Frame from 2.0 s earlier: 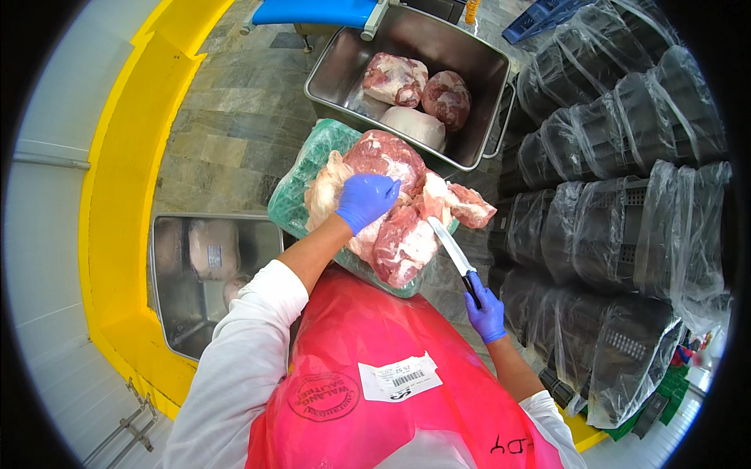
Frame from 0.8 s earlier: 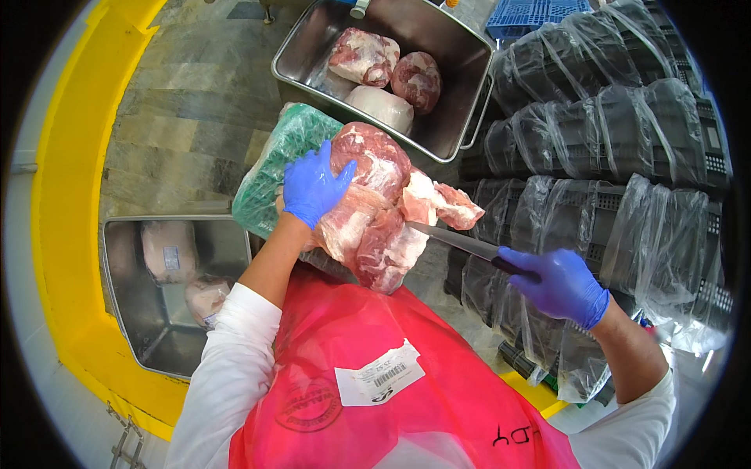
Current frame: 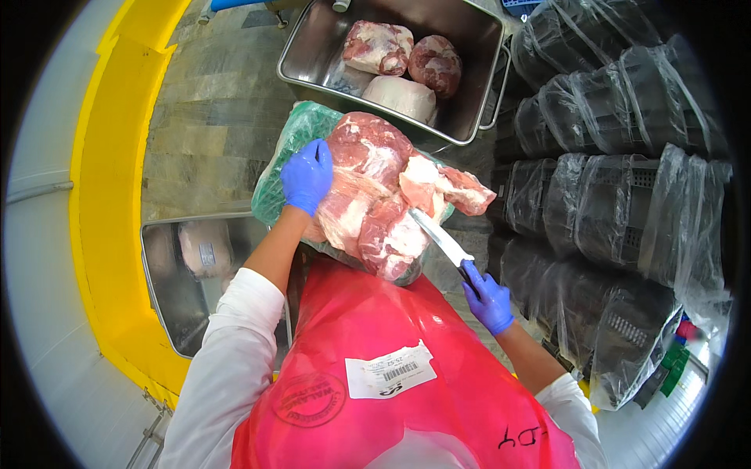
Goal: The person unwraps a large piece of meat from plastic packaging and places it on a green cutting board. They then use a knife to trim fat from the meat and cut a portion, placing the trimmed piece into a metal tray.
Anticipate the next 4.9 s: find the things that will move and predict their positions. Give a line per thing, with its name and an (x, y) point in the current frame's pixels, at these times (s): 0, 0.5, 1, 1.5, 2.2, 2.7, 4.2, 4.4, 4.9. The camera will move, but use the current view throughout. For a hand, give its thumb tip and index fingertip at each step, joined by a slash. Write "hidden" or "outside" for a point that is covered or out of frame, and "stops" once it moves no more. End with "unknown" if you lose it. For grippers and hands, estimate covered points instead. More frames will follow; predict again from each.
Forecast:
black-handled butcher knife: (452, 251) (479, 267) (463, 263) (446, 239) (453, 244) (462, 282) (464, 280) (449, 291) (424, 269)
crumpled pinkish plastic wrapping: (322, 211) (310, 214) (265, 221) (241, 201) (303, 233) (293, 253) (290, 247) (280, 254) (258, 252)
left hand: (326, 147)/(318, 144) (376, 189)/(365, 186) (372, 171)/(362, 185) (353, 160)/(341, 172) (328, 148)/(323, 161) (335, 143)/(329, 152) (329, 143)/(327, 153) (333, 142)/(331, 151) (331, 148)/(333, 158)
right hand: (463, 287)/(464, 263) (503, 315)/(504, 285) (505, 315)/(498, 283) (488, 283)/(473, 250) (470, 282)/(467, 259) (499, 333)/(497, 304) (487, 334)/(486, 308) (485, 342)/(480, 315) (463, 315)/(448, 283)

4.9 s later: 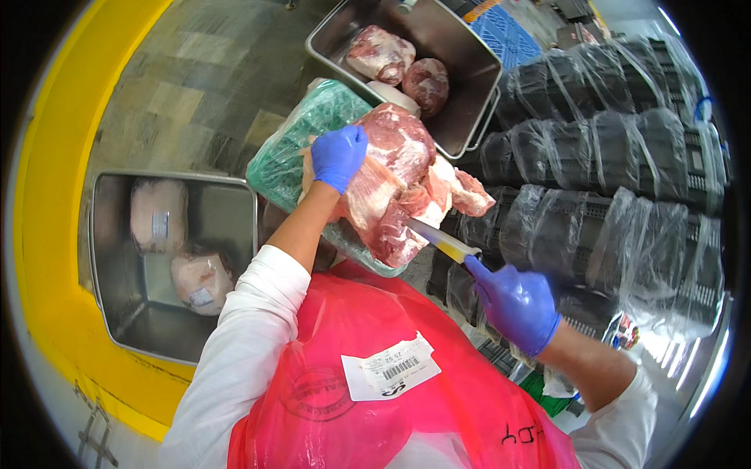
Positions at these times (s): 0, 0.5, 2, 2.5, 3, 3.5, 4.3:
black-handled butcher knife: (455, 249) (450, 253) (462, 276) (453, 264) (440, 257) (469, 281) (460, 253)
left hand: (359, 129)/(353, 139) (361, 126)/(352, 137) (383, 138)/(373, 108) (386, 142)/(376, 112) (386, 143)/(376, 111) (372, 139)/(357, 111) (378, 143)/(361, 117)
right hand: (488, 288)/(477, 261) (470, 289)/(467, 269) (494, 312)/(486, 288) (477, 300)/(472, 277) (456, 286)/(454, 268) (495, 319)/(493, 295) (488, 293)/(479, 268)

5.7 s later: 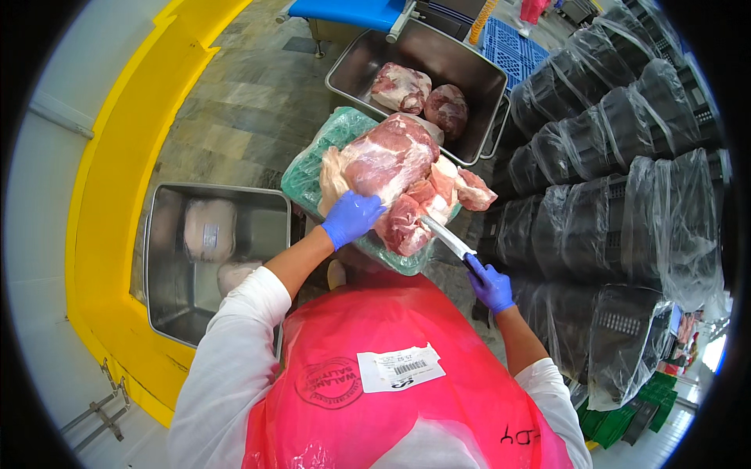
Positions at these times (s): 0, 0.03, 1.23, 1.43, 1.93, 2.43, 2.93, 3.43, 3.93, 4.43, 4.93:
black-handled butcher knife: (455, 245) (455, 246) (455, 249) (454, 251) (449, 251) (452, 254) (450, 250) (458, 263) (437, 265) (430, 257) (455, 261)
crumpled pinkish plastic wrapping: (333, 183) (331, 185) (317, 215) (320, 213) (330, 218) (322, 168) (322, 172) (314, 174) stops
left hand: (381, 211)/(371, 209) (378, 214)/(368, 212) (359, 232)/(359, 226) (359, 233)/(360, 225) (351, 214)/(349, 208) (338, 179)/(343, 163) (345, 190)/(323, 155) (384, 157)/(367, 131) (385, 163)/(359, 137) (387, 163)/(360, 139) (396, 162)/(366, 135)
right hand: (470, 275)/(468, 255) (470, 276)/(468, 256) (467, 285)/(467, 262) (464, 286)/(466, 264) (458, 289)/(462, 266) (458, 290)/(462, 266) (460, 291)/(465, 265) (490, 313)/(488, 281) (463, 311)/(457, 279) (461, 302)/(449, 267) (479, 297)/(472, 274)

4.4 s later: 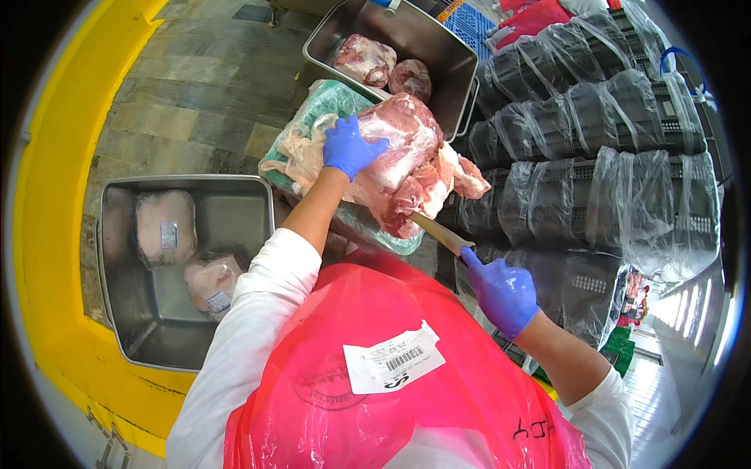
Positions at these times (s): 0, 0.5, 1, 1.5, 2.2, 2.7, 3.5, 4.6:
black-handled butcher knife: (452, 240) (455, 238) (443, 235) (464, 236) (440, 233) (431, 229) (437, 226) (442, 228)
crumpled pinkish plastic wrapping: (304, 155) (304, 155) (304, 155) (304, 155) (304, 155) (304, 155) (311, 168) (315, 165)
left hand: (386, 142)/(351, 116) (395, 142)/(357, 111) (383, 142)/(344, 112) (381, 142)/(339, 112) (384, 144)/(342, 114) (381, 141)/(340, 112) (380, 215)/(368, 198) (392, 197)/(384, 202)
right hand: (486, 280)/(472, 248) (479, 270)/(474, 250) (463, 262)/(460, 245) (491, 275)/(485, 248) (464, 250)/(470, 246) (449, 244)/(455, 240) (455, 243)/(462, 240) (459, 247)/(466, 243)

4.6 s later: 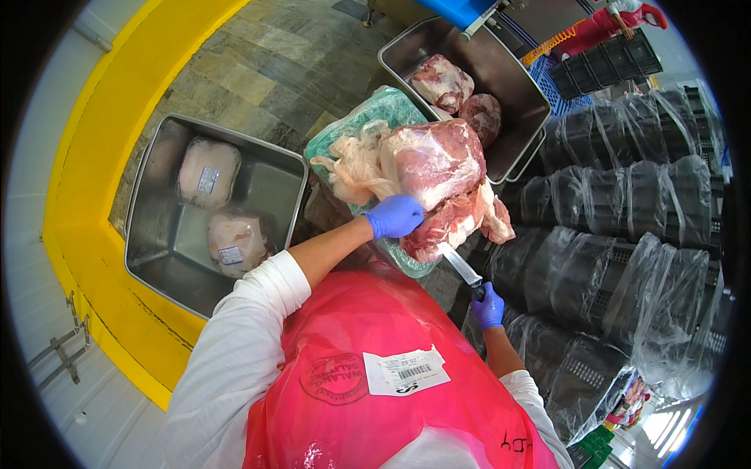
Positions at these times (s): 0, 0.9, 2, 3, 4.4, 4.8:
black-handled butcher knife: (464, 269) (462, 267) (462, 272) (497, 285) (482, 257) (478, 276)
left hand: (420, 219)/(412, 221) (431, 209)/(423, 211) (419, 208)/(413, 210) (420, 200)/(415, 203) (423, 159)/(427, 137) (429, 159)/(434, 138)
right hand: (474, 292)/(482, 291) (471, 293)/(479, 291) (475, 300)/(482, 295) (506, 330)/(517, 317) (500, 296)/(512, 277) (491, 313)/(501, 288)

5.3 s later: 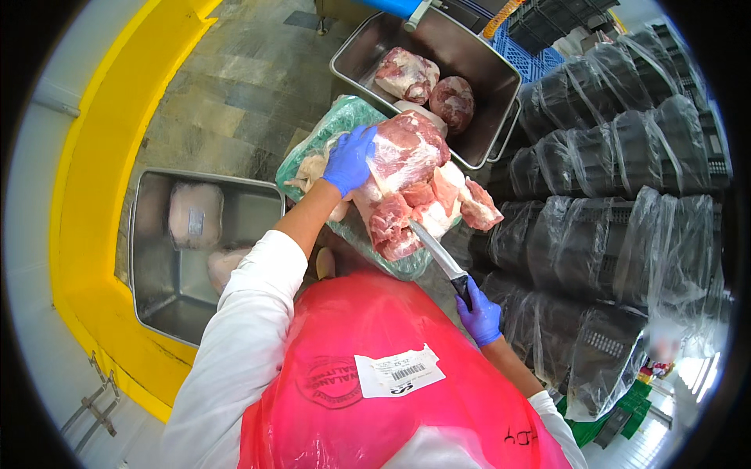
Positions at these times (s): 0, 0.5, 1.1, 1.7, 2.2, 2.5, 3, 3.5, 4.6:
black-handled butcher knife: (445, 260) (468, 285) (475, 316) (463, 311) (485, 295) (501, 218) (402, 147) (390, 174) (367, 158)
crumpled pinkish plastic wrapping: (317, 176) (325, 185) (324, 172) (289, 167) (287, 175) (232, 212) (308, 438) hidden hidden
left hand: (370, 147)/(372, 129) (321, 126)/(321, 109) (343, 213)/(334, 169) (279, 161)/(291, 155) (260, 173)/(282, 159) (206, 225)/(218, 203) (313, 461)/(301, 453) (364, 453)/(373, 452) (327, 241)/(318, 225)
right hand: (458, 298)/(469, 277) (478, 327)/(492, 308) (468, 350)/(479, 346) (455, 340)/(463, 338) (474, 327)/(482, 324) (495, 266)/(502, 258) (445, 190)/(439, 187) (442, 203)/(436, 193) (392, 203)/(396, 191)

